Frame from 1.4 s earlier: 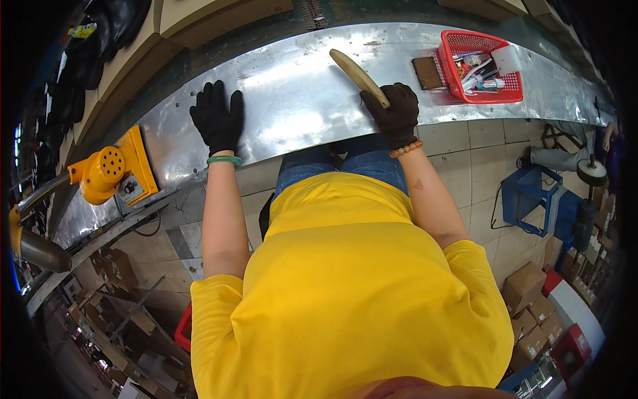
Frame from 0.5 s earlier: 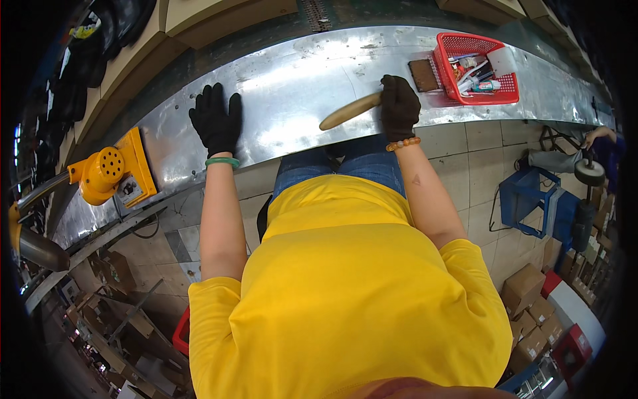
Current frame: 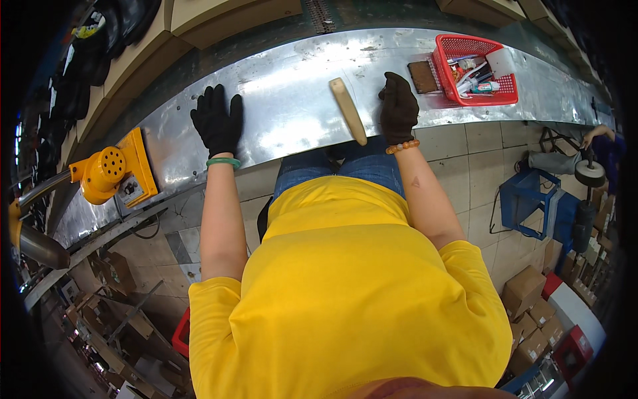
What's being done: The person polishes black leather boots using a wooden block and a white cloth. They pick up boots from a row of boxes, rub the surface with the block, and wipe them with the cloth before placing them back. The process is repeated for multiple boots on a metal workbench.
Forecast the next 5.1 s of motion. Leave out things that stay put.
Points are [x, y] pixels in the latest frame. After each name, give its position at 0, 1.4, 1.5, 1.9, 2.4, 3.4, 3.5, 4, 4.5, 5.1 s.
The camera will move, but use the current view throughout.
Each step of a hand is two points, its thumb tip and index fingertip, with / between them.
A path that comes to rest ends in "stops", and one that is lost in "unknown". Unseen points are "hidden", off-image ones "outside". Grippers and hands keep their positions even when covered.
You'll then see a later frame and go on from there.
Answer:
wooden block: [348, 111] [341, 97] [342, 96] [341, 89] [349, 71] [283, 72] [281, 73] [275, 55] [301, 52] [299, 51]
right hand: [389, 82]/[386, 75] [343, 114]/[345, 89] [343, 113]/[344, 86] [340, 104]/[342, 71] [338, 101]/[341, 66] [277, 87]/[274, 75] [276, 87]/[271, 75] [269, 72]/[264, 56] [293, 69]/[290, 55] [294, 66]/[289, 52]

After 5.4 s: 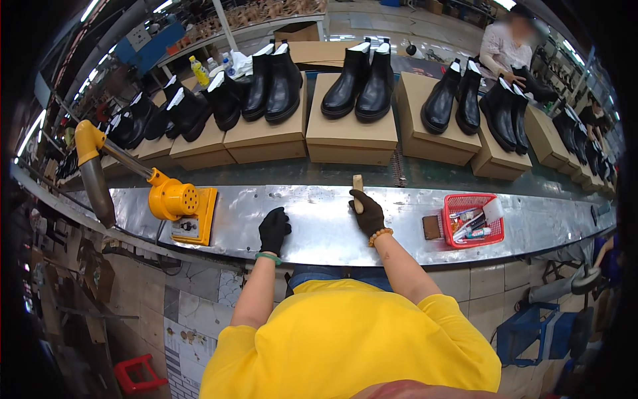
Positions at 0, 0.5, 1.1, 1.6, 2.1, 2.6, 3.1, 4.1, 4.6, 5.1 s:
wooden block: [358, 195] [359, 194] [355, 193] [355, 194] [355, 196] [354, 195] [343, 189] [349, 161] [366, 179] [325, 252]
black leather ankle boot: [226, 101] [226, 101] [226, 101] [226, 101] [227, 98] [212, 122] [243, 198] [290, 170] [301, 167] [274, 197]
left hand: [283, 213]/[284, 209] [280, 214]/[281, 210] [279, 216]/[278, 210] [271, 208]/[273, 205] [238, 105]/[216, 101] [197, 119]/[191, 122] [245, 187]/[245, 176] [311, 164]/[307, 147] [276, 163]/[270, 134] [240, 176]/[276, 149]
right hand: [351, 203]/[352, 193] [350, 203]/[353, 190] [347, 205]/[347, 193] [343, 212]/[350, 193] [349, 212]/[352, 198] [349, 212]/[351, 198] [325, 198]/[328, 191] [315, 167]/[326, 161] [330, 180]/[343, 174] [301, 247]/[304, 239]

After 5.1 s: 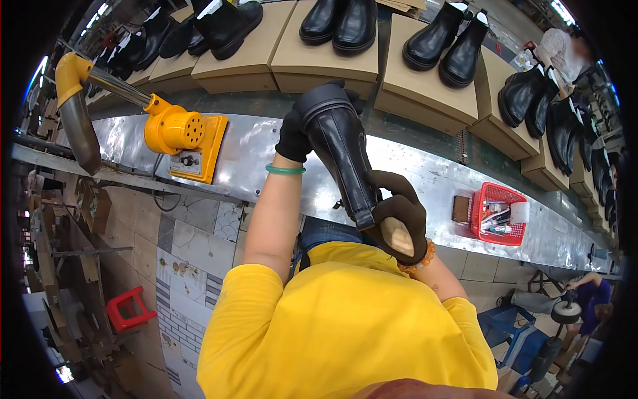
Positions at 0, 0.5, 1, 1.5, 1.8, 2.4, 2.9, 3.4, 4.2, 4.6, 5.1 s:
wooden block: [397, 236] [449, 181] [401, 160] [363, 176] [362, 178] [361, 178] [401, 149] [401, 139] [380, 131] [352, 127] [361, 132]
black leather ankle boot: [341, 150] [366, 148] [272, 174] [267, 184] [270, 189] [292, 175] [295, 172] [306, 171] [311, 158] [317, 175] [310, 173]
left hand: [295, 110]/[340, 82] [322, 95]/[343, 92] [221, 126]/[258, 102] [228, 149]/[255, 128] [232, 153]/[256, 135] [243, 131]/[258, 120] [232, 150]/[248, 136] [246, 156]/[265, 150] [277, 166]/[298, 162] [298, 148]/[323, 147] [303, 142]/[319, 136]
right hand: [365, 222]/[373, 215] [415, 179]/[427, 164] [373, 166]/[373, 152] [349, 175]/[340, 160] [349, 176]/[338, 164] [353, 172]/[340, 168] [383, 153]/[387, 127] [378, 143]/[386, 114] [360, 128]/[361, 119] [327, 134]/[339, 116] [349, 126]/[352, 111]

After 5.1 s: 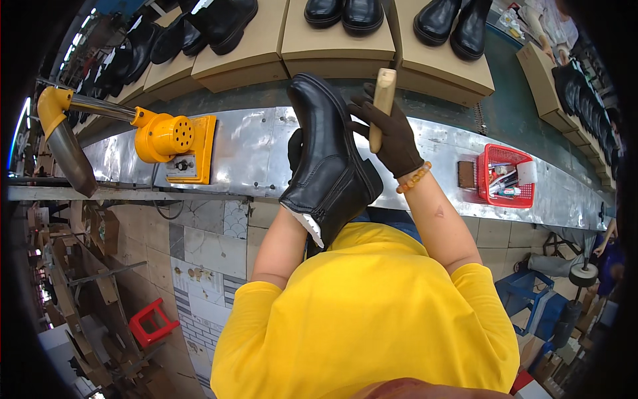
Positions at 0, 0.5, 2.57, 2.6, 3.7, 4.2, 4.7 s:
wooden block: [381, 110] [391, 135] [344, 153] [345, 153] [335, 141] [325, 93] [335, 93]
black leather ankle boot: [329, 163] [307, 154] [214, 196] [206, 201] [227, 168] [301, 148] [304, 147]
left hand: [315, 128]/[331, 119] [293, 127]/[307, 116] [185, 178]/[168, 172] [176, 184]/[160, 179] [202, 158]/[179, 141] [303, 138]/[291, 91] [313, 131]/[304, 86]
right hand: [367, 105]/[365, 87] [380, 132]/[377, 118] [334, 149]/[327, 149] [336, 148]/[330, 149] [327, 134]/[322, 133] [316, 100]/[309, 86] [327, 105]/[324, 84]

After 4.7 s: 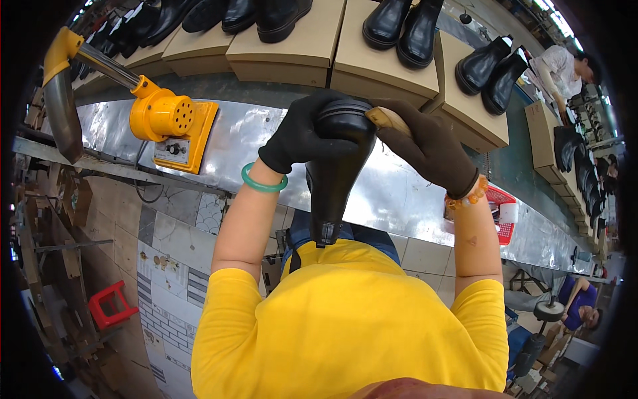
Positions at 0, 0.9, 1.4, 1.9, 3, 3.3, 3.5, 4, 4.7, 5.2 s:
wooden block: [391, 122] [402, 115] [379, 158] [358, 162] [383, 114] [388, 114] [385, 116] [379, 127] [373, 162] [373, 163]
black leather ankle boot: [337, 165] [341, 164] [281, 167] [288, 170] [317, 126] [339, 141] [336, 141] [324, 58] [339, 17] [341, 17]
left hand: [352, 151]/[349, 102] [367, 148]/[367, 106] [202, 126]/[219, 104] [199, 140]/[213, 123] [290, 169]/[287, 145] [294, 174]/[277, 134] [291, 175]/[275, 135] [310, 112]/[309, 94] [325, 49]/[318, 44] [332, 51]/[329, 49]
right hand: [383, 132]/[378, 108] [396, 128]/[393, 110] [365, 149]/[361, 140] [352, 147]/[342, 137] [369, 95]/[362, 95] [381, 96]/[370, 99] [379, 97]/[366, 99] [370, 110]/[366, 98] [365, 148]/[363, 143] [366, 148]/[364, 143]

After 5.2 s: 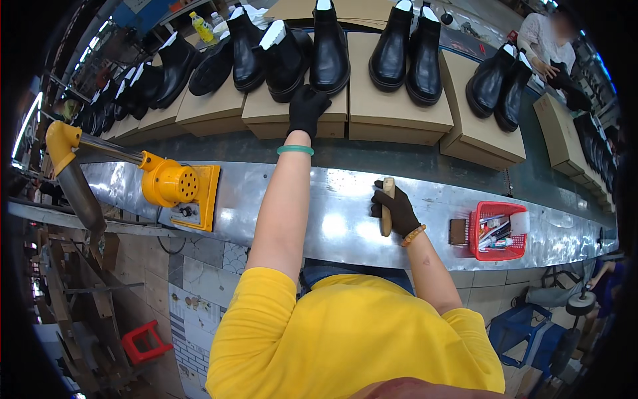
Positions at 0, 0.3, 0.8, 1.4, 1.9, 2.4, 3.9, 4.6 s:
wooden block: [387, 206] [387, 206] [386, 205] [385, 205] [379, 203] [356, 203] [354, 232] [327, 248]
black leather ankle boot: [285, 61] [285, 61] [285, 61] [290, 60] [253, 105] [265, 215] [227, 265] [208, 247]
left hand: [326, 93]/[323, 91] [327, 92]/[325, 90] [330, 93]/[327, 89] [307, 59]/[280, 49] [243, 106]/[228, 96] [280, 196]/[285, 158] [253, 228]/[248, 203] [233, 193]/[231, 181]
right hand: [377, 193]/[375, 186] [378, 193]/[376, 185] [377, 191]/[375, 184] [374, 192]/[372, 185] [366, 192]/[365, 184] [331, 206]/[331, 165] [336, 222]/[333, 205] [314, 237]/[308, 223]

